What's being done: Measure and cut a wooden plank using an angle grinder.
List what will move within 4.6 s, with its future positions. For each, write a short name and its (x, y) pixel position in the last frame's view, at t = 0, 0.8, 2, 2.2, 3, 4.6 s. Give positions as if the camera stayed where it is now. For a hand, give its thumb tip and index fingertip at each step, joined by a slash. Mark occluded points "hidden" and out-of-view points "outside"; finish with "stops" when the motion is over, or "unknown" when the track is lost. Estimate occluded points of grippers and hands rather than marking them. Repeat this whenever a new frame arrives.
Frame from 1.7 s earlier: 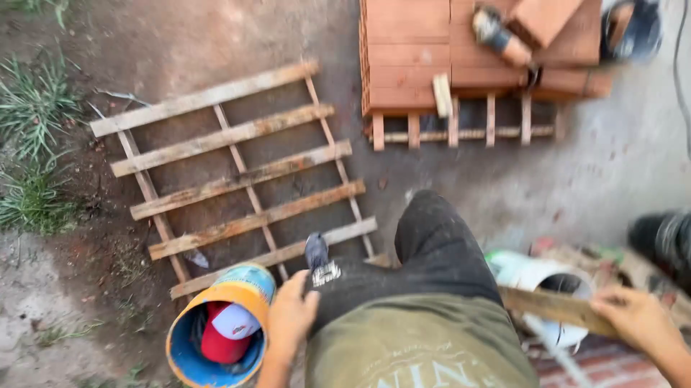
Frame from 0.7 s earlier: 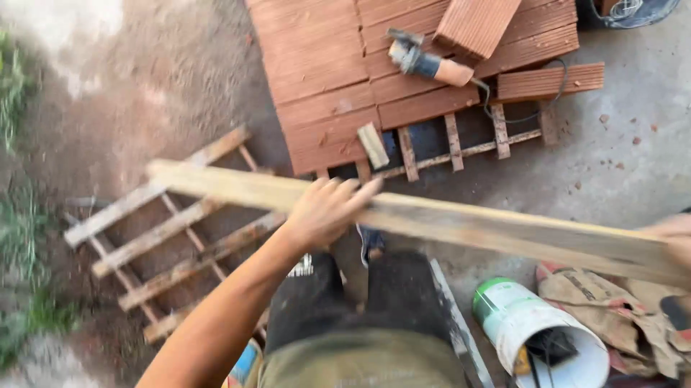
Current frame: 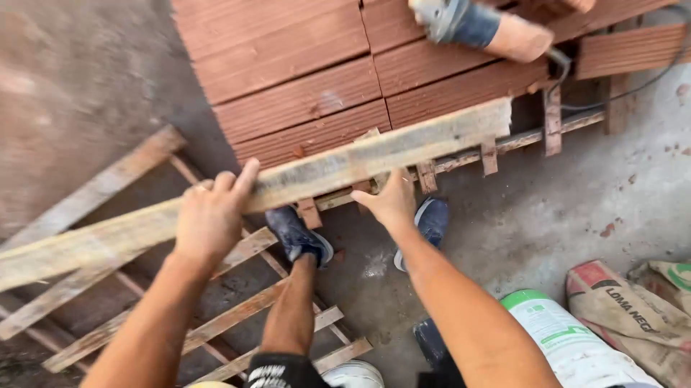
long wooden plank: (254, 194) (287, 155) (298, 152) (294, 150) (277, 155) (285, 149)
short wooden block: (375, 138) (460, 118) (455, 111) (452, 110) (429, 113) (385, 50)
left hand: (237, 207)/(258, 163) (269, 164)/(289, 128) (411, 149)/(403, 109) (409, 146)/(404, 108) (402, 143)/(401, 108) (399, 155)/(404, 112)
right hand: (361, 199)/(399, 166) (500, 143)/(481, 113) (459, 135)/(509, 81) (463, 131)/(491, 84) (440, 138)/(428, 96) (469, 57)/(503, 13)

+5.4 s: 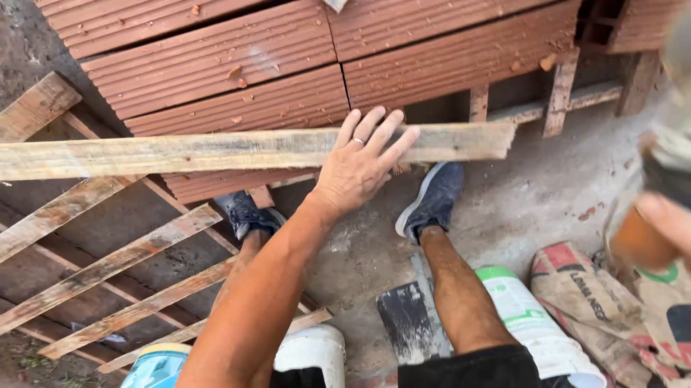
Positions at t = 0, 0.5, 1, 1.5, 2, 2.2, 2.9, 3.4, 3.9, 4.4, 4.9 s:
long wooden plank: (243, 151) (221, 169) (221, 169) (221, 169) (231, 140) (234, 141) stops
orange angle grinder: (510, 168) (521, 266) (498, 253) (497, 247) (474, 221) (469, 219) (459, 224) (458, 225) (456, 226) (461, 217) (465, 199)
left hand: (388, 175)/(418, 130) (516, 380)/(495, 319) (497, 334)/(463, 311) (361, 256)/(361, 224) (335, 194)/(361, 131) (332, 179)/(363, 129) (331, 164)/(368, 125) (333, 164)/(367, 126) (331, 167)/(367, 126) stops

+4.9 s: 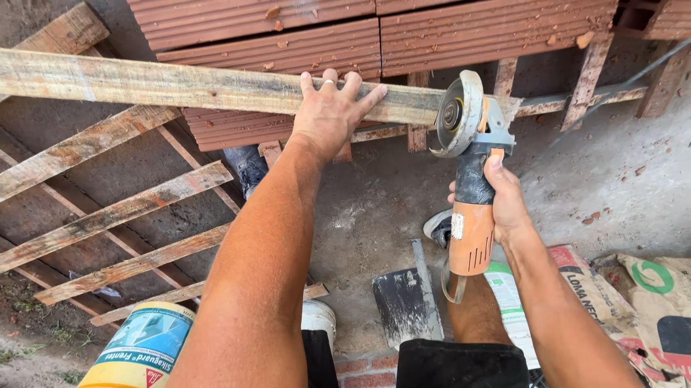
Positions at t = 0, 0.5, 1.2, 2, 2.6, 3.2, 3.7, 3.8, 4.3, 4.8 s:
orange angle grinder: (475, 175) (476, 173) (475, 166) (474, 163) (472, 176) (473, 168) (475, 159) (474, 159) (463, 187) (455, 197)
right hand: (495, 157)/(467, 168) (497, 154)/(468, 165) (495, 151)/(467, 163) (492, 147)/(467, 157) (491, 158)/(464, 169) (494, 147)/(467, 160) (498, 139)/(467, 154) (499, 139)/(467, 154) (482, 170)/(457, 178) (473, 181)/(451, 189)

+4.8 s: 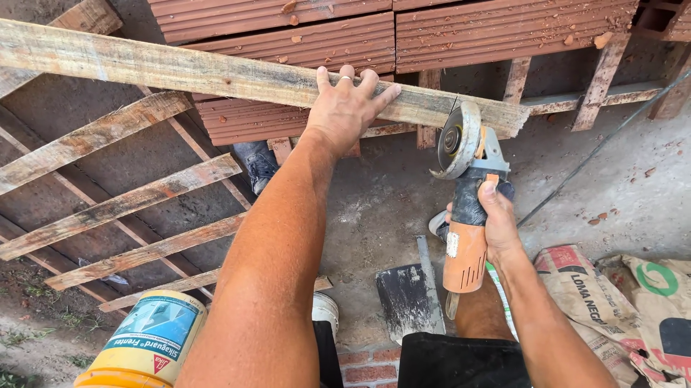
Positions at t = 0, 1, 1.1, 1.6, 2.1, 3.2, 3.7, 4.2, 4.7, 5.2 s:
long wooden plank: (262, 82) (266, 80) (265, 84) (269, 72) (266, 78) (258, 69) stops
orange angle grinder: (470, 198) (466, 200) (465, 202) (468, 194) (476, 181) (475, 162) (475, 169) (471, 164) (465, 194) (455, 200)
left hand: (359, 119)/(400, 86) (354, 142)/(402, 83) (356, 139)/(402, 81) (357, 135)/(400, 81) (358, 120)/(400, 81) (359, 129)/(398, 99) (356, 139)/(397, 97) (363, 118)/(398, 94) (354, 140)/(399, 95) (355, 125)/(396, 97)
right hand: (490, 182)/(466, 190) (476, 185)/(460, 194) (475, 185)/(460, 194) (476, 182)/(462, 191) (493, 168)/(470, 176) (502, 148)/(467, 160) (501, 149)/(467, 160) (495, 148)/(466, 159) (487, 178)/(461, 185) (478, 189)/(453, 194)

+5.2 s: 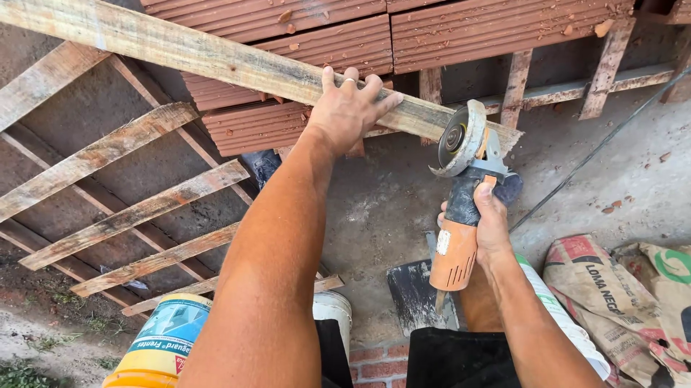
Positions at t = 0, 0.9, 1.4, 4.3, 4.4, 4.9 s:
long wooden plank: (261, 71) (262, 72) (245, 74) (278, 65) (285, 69) (280, 195)
orange angle grinder: (464, 197) (468, 204) (562, 134) hidden hidden hidden
left hand: (360, 126)/(400, 96) (368, 119)/(404, 91) (370, 134)/(408, 87) (330, 118)/(344, 48) (326, 110)/(344, 40) (329, 219)/(313, 195)
right hand: (487, 185)/(462, 192) (486, 194)/(465, 200) (587, 129)/(542, 131) (511, 113)/(563, 37) (488, 173)/(512, 92) (516, 250)/(530, 226)

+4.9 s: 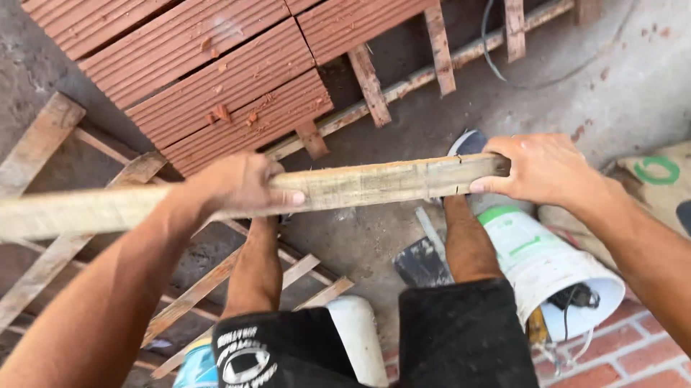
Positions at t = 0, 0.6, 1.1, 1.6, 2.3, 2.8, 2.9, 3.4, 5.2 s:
long wooden plank: (248, 198) (319, 276) (373, 296) (376, 270) (350, 269) (345, 274) (336, 279) (359, 321) (229, 300)
left hand: (296, 208)/(282, 194) (274, 283)/(276, 271) (376, 319)/(332, 310) (404, 333)/(363, 245) (303, 304)/(282, 298) (301, 301)/(285, 293) (302, 312)/(284, 307) (330, 359)/(306, 356) (184, 343)/(172, 311)
right hand: (478, 192)/(486, 167) (609, 219)/(643, 191) (575, 251)/(611, 228) (429, 231)/(404, 228) outside/(501, 376) outside outside outside (426, 201)/(410, 200)

